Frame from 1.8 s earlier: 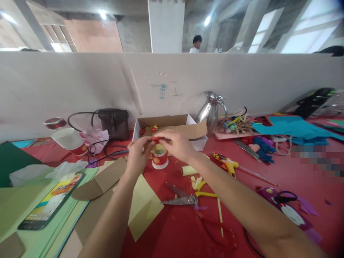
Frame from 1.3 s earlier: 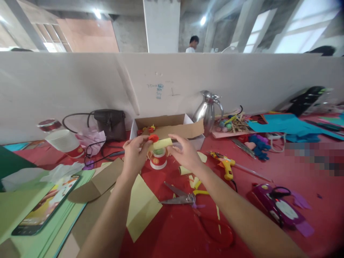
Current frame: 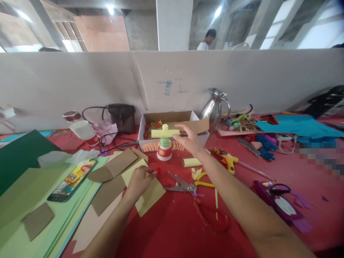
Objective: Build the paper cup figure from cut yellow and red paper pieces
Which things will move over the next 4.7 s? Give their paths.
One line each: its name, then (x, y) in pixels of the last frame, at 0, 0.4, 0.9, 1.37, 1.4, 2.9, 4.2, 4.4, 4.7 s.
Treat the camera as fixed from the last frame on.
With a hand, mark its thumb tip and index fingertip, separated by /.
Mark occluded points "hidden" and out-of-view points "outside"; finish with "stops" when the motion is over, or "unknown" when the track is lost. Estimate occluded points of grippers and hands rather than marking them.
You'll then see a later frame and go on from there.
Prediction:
left hand: (156, 171)/(154, 175) (151, 166)/(150, 165) (165, 155)/(158, 153) (167, 154)/(161, 155) (167, 154)/(160, 155) (169, 154)/(161, 156) (168, 155)/(162, 159) (168, 155)/(162, 158) (168, 155)/(162, 156)
right hand: (174, 136)/(174, 128) (173, 137)/(170, 132) (171, 139)/(167, 133) (170, 141)/(166, 135) (170, 140)/(166, 134) (164, 139)/(160, 138) (168, 140)/(162, 125) stops

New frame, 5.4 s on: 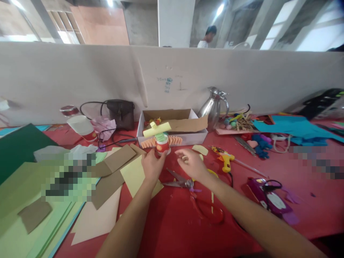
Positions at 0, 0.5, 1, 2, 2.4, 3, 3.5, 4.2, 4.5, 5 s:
scissors with red and yellow handles: (190, 186) (190, 186) (190, 186) (190, 186) (190, 186) (190, 186) (190, 186) (194, 187) (200, 183) (248, 178)
left hand: (165, 151)/(159, 152) (165, 152)/(158, 150) (165, 152)/(158, 150) (163, 153)/(155, 148) (163, 153)/(156, 149) (131, 166)/(138, 161) (104, 232)/(108, 229) (142, 186)/(133, 189) (144, 180)/(143, 185) (201, 150)/(201, 149)
right hand: (180, 158)/(175, 153) (171, 160)/(167, 154) (171, 161)/(167, 152) (170, 162)/(166, 149) (170, 162)/(166, 148) (203, 181)/(197, 182) (214, 205)/(199, 185) (207, 201)/(194, 179) (212, 200)/(204, 178) (243, 190)/(247, 192)

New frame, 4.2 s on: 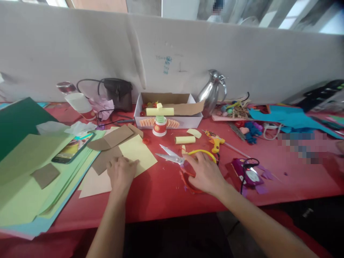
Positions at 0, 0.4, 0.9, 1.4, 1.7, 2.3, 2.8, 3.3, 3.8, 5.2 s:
scissors with red and yellow handles: (183, 162) (188, 159) (229, 153) (221, 152) (225, 153) (187, 151) (182, 153) (182, 154) (177, 160) (168, 182)
small yellow paper piece: (194, 133) (194, 133) (194, 133) (196, 134) (189, 140) (166, 165) (164, 172) (165, 176) (164, 181) (151, 155)
left hand: (137, 160)/(129, 162) (138, 153)/(138, 157) (193, 132)/(194, 132) (200, 132)/(197, 128) (198, 127)/(199, 129) (167, 164)/(167, 161) (155, 171)/(163, 166) (159, 173)/(165, 167) (165, 175)/(166, 161) (152, 157)/(151, 156)
right hand: (192, 173)/(184, 155) (196, 172)/(192, 155) (221, 162)/(225, 163) (216, 164)/(216, 165) (217, 165)/(221, 170) (174, 162)/(179, 162) (171, 162)/(173, 165) (169, 169)/(173, 166) (169, 175)/(172, 169) (170, 206)/(165, 179)

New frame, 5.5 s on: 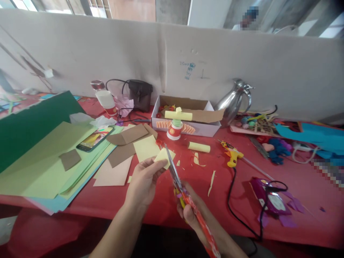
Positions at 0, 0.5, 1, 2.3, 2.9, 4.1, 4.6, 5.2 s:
scissors with red and yellow handles: (180, 187) (180, 189) (182, 189) (201, 166) (196, 170) (201, 206) (200, 203) (197, 199)
small yellow paper piece: (164, 158) (164, 158) (165, 160) (179, 169) (183, 179) (159, 164) (162, 165) (166, 173)
left hand: (168, 160)/(165, 161) (167, 161)/(163, 164) (161, 159)/(159, 162) (177, 175)/(174, 182) (185, 182)/(182, 178) (159, 164)/(154, 162) (163, 166)/(159, 165) (167, 175)/(161, 176)
right hand: (183, 206)/(174, 184) (179, 209)/(174, 197) (184, 199)/(177, 200) (188, 173)/(189, 177) (186, 180)/(189, 173) (223, 219)/(191, 212) unknown

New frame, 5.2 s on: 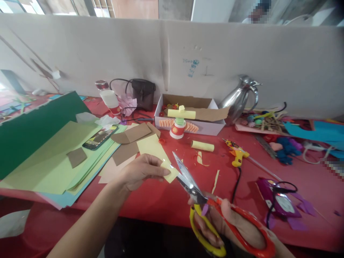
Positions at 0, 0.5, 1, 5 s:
scissors with red and yellow handles: (200, 199) (205, 196) (202, 161) (182, 189)
small yellow paper piece: (169, 171) (168, 171) (179, 166) (167, 155)
left hand: (170, 173)/(163, 174) (169, 173)/(160, 175) (181, 168)/(179, 170) (168, 156)/(166, 155)
right hand: (221, 192)/(192, 209) (225, 197)/(202, 212) (186, 171)/(187, 166) (179, 200)/(173, 183)

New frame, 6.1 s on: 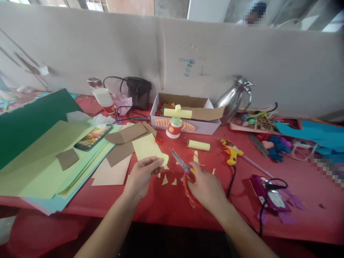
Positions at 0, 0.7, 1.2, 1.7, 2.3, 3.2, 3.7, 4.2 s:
scissors with red and yellow handles: (188, 172) (184, 165) (187, 174) (187, 174) (189, 169) (197, 194) stops
small yellow paper piece: (163, 161) (166, 161) (174, 154) (175, 153) (163, 158) (170, 164) stops
left hand: (164, 160)/(162, 162) (166, 163)/(165, 154) (159, 156)/(159, 152) (176, 157)/(171, 161) (164, 160)/(161, 162) (169, 164)/(164, 153) (169, 163)/(162, 153) (169, 161)/(163, 156)
right hand: (188, 177)/(191, 170) (177, 167)/(176, 161) (178, 156)/(179, 158) (182, 162)/(182, 162) (194, 186)/(192, 166) (208, 224)/(191, 190) unknown

